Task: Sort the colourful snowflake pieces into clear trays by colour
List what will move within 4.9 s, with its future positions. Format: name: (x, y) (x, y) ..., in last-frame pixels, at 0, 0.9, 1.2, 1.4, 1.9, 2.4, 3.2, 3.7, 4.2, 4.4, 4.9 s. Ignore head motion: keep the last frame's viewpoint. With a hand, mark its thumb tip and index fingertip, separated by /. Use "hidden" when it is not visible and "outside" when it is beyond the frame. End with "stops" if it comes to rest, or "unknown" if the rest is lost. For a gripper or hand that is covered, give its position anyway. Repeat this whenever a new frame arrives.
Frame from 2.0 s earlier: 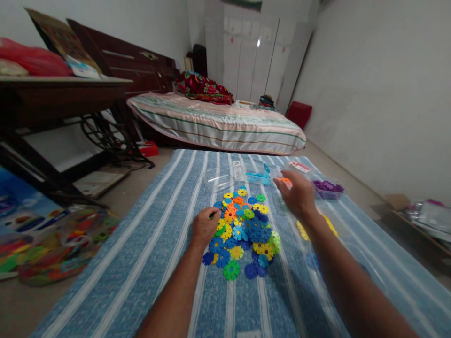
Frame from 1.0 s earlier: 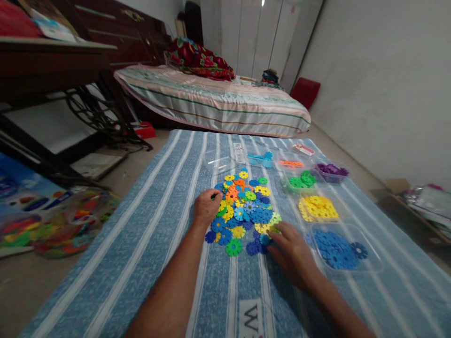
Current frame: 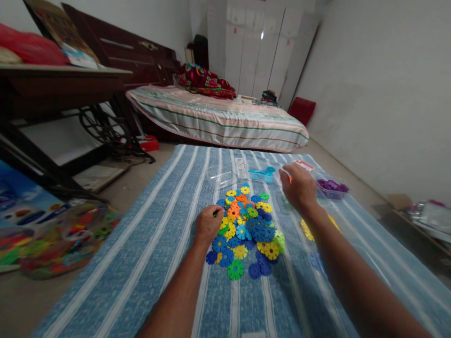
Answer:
yellow snowflake piece: (271, 251) (271, 251) (273, 253) (275, 254) (278, 254) (329, 221) hidden hidden hidden hidden hidden
yellow snowflake piece: (262, 246) (262, 246) (262, 246) (262, 246) (262, 246) (262, 246) (262, 246) (261, 241) (260, 242) (263, 241) (327, 217)
right hand: (278, 176)/(277, 178) (274, 239)/(269, 233) (273, 245)/(269, 238) (273, 256)/(271, 244) (281, 253)/(278, 257) (317, 217)/(315, 218) (263, 251)/(260, 245) (265, 244)/(257, 243) (261, 245)/(258, 246) (268, 243)/(261, 246) (314, 214)/(309, 212)

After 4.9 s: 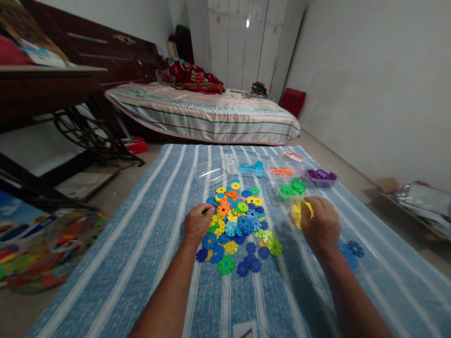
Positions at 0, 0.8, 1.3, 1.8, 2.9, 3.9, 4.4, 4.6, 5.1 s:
left hand: (212, 208)/(214, 210) (212, 210)/(214, 211) (214, 210)/(215, 210) (219, 210)/(220, 210) (222, 269)/(227, 254) (223, 272)/(219, 264) (225, 268)/(215, 279) (231, 259)/(223, 263) (274, 191)/(267, 193)
right hand: (300, 206)/(296, 204) (260, 214)/(258, 213) (268, 206)/(256, 210) (265, 206)/(257, 215) (260, 206)/(258, 220) stops

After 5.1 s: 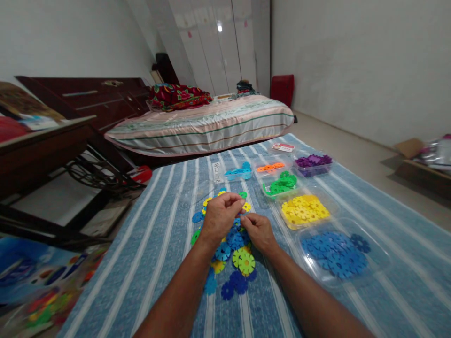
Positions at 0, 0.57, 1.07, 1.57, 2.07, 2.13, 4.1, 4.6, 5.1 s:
yellow snowflake piece: hidden hidden (194, 296) (194, 296) hidden hidden (202, 294) (203, 281) hidden
left hand: (246, 201)/(242, 204) (204, 281)/(203, 280) (206, 262)/(203, 269) (254, 250)/(257, 252) (205, 287)/(203, 285) (205, 287)/(203, 285) (205, 296)/(206, 289) (222, 263)/(216, 263) (262, 220)/(262, 220)

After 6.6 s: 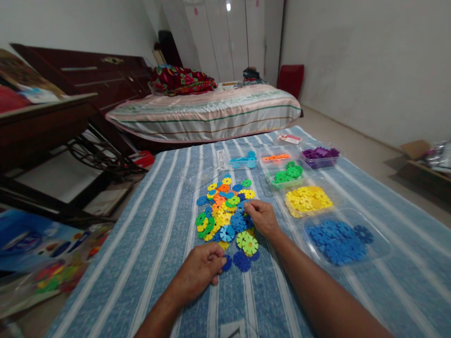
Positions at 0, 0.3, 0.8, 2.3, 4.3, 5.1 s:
left hand: (230, 259)/(224, 264) (230, 256)/(227, 259) (224, 259)/(222, 261) (217, 277)/(218, 270) (267, 212)/(266, 200) (256, 199)/(256, 201)
right hand: (246, 204)/(249, 217) (246, 204)/(249, 217) (246, 204)/(249, 217) (246, 205)/(249, 217) (245, 210)/(245, 217) (241, 211)/(239, 217)

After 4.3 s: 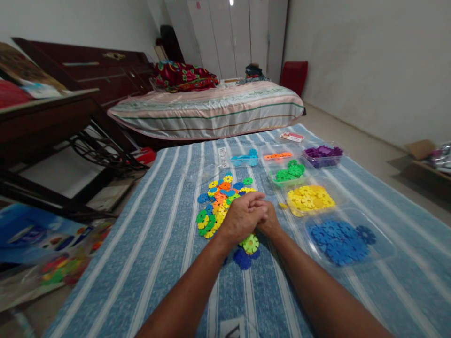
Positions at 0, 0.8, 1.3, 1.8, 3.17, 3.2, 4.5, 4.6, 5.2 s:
yellow snowflake piece: (283, 206) hidden hidden (275, 189) hidden hidden hidden hidden hidden
left hand: (268, 211)/(268, 199) (257, 197)/(257, 199) (254, 200)/(257, 197) (276, 186)/(274, 185) (215, 270)/(217, 263) (215, 270)/(217, 263) (234, 173)/(229, 177) (227, 189)/(223, 193) (192, 244)/(192, 248)

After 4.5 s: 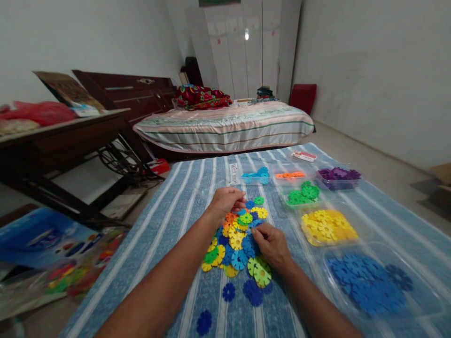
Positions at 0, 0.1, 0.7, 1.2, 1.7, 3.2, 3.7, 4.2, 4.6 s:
dark blue snowflake piece: (204, 322) (204, 322) (204, 322) (204, 322) (207, 322) (225, 309) (229, 313) (232, 318) (233, 318)
yellow snowflake piece: (206, 266) (206, 266) (199, 265) (196, 268) stops
left hand: (249, 193)/(244, 197) (241, 209)/(236, 213) (203, 268)/(203, 271) (212, 293)/(214, 295) (216, 315)/(215, 301) (236, 302)/(237, 302) (235, 303)/(238, 301) stops

